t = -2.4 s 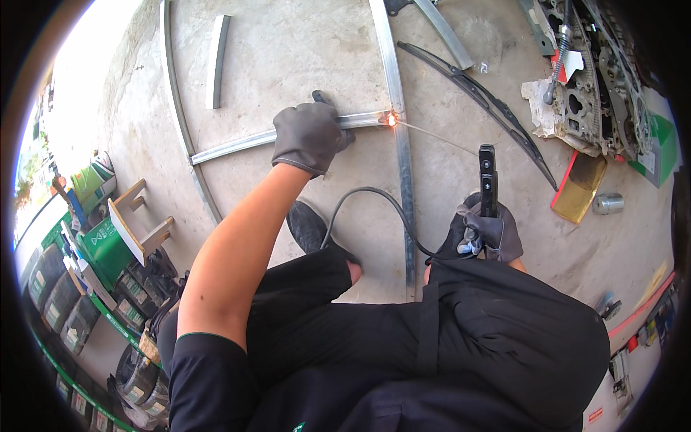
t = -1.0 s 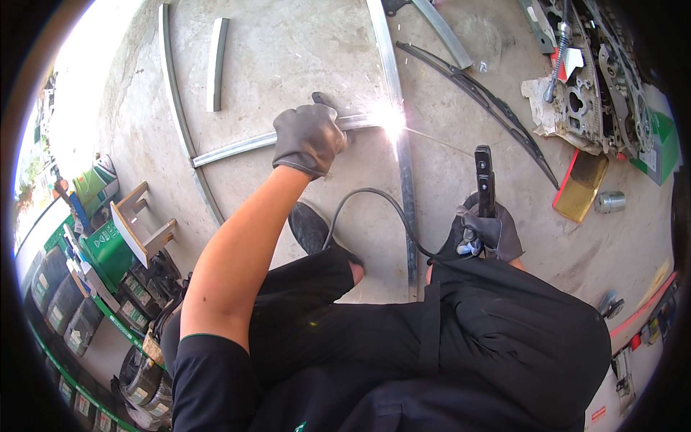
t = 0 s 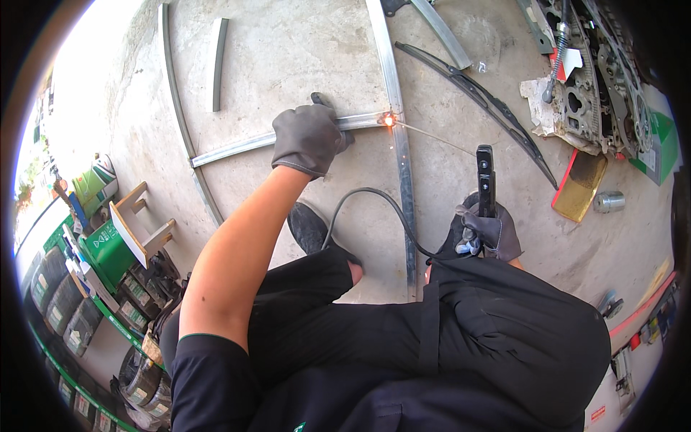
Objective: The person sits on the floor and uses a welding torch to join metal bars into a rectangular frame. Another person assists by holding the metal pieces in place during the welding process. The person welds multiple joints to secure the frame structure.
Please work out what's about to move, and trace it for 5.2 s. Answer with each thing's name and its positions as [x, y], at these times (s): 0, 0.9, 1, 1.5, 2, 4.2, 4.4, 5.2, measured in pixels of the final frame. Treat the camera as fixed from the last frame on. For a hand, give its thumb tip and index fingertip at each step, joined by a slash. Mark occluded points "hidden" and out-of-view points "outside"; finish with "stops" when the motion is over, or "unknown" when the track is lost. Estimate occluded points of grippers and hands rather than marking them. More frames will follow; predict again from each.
left hand: [348, 137]/[326, 131] [348, 137]/[326, 129] [347, 137]/[325, 131] [348, 138]/[326, 131] [346, 135]/[328, 124] [289, 146]/[277, 145] stops

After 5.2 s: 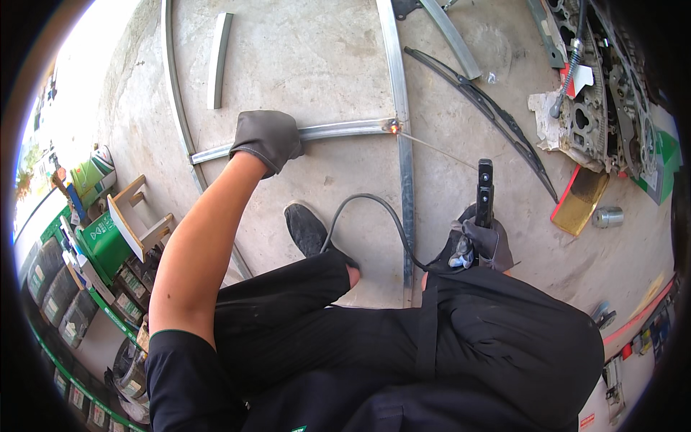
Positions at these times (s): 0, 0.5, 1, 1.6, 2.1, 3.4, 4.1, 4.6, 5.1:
black welding electrode holder with rod and cable: [485, 194] [487, 198] [489, 194] [483, 193] [485, 196] [489, 197] [501, 192] [521, 189] [606, 142]
left hand: [291, 147]/[278, 143] [291, 146]/[278, 144] [289, 145]/[278, 145] [288, 145]/[278, 145] [288, 145]/[278, 145] [290, 144]/[278, 144] [310, 145]/[297, 137] [361, 134]/[352, 132] [270, 217]/[252, 225]
right hand: [461, 220]/[462, 222] [466, 224]/[466, 226] [467, 220]/[466, 220] [459, 219]/[462, 223] [462, 223]/[463, 225] [465, 224]/[464, 226] [477, 217]/[469, 219] [505, 216]/[485, 219] [595, 190]/[566, 192]

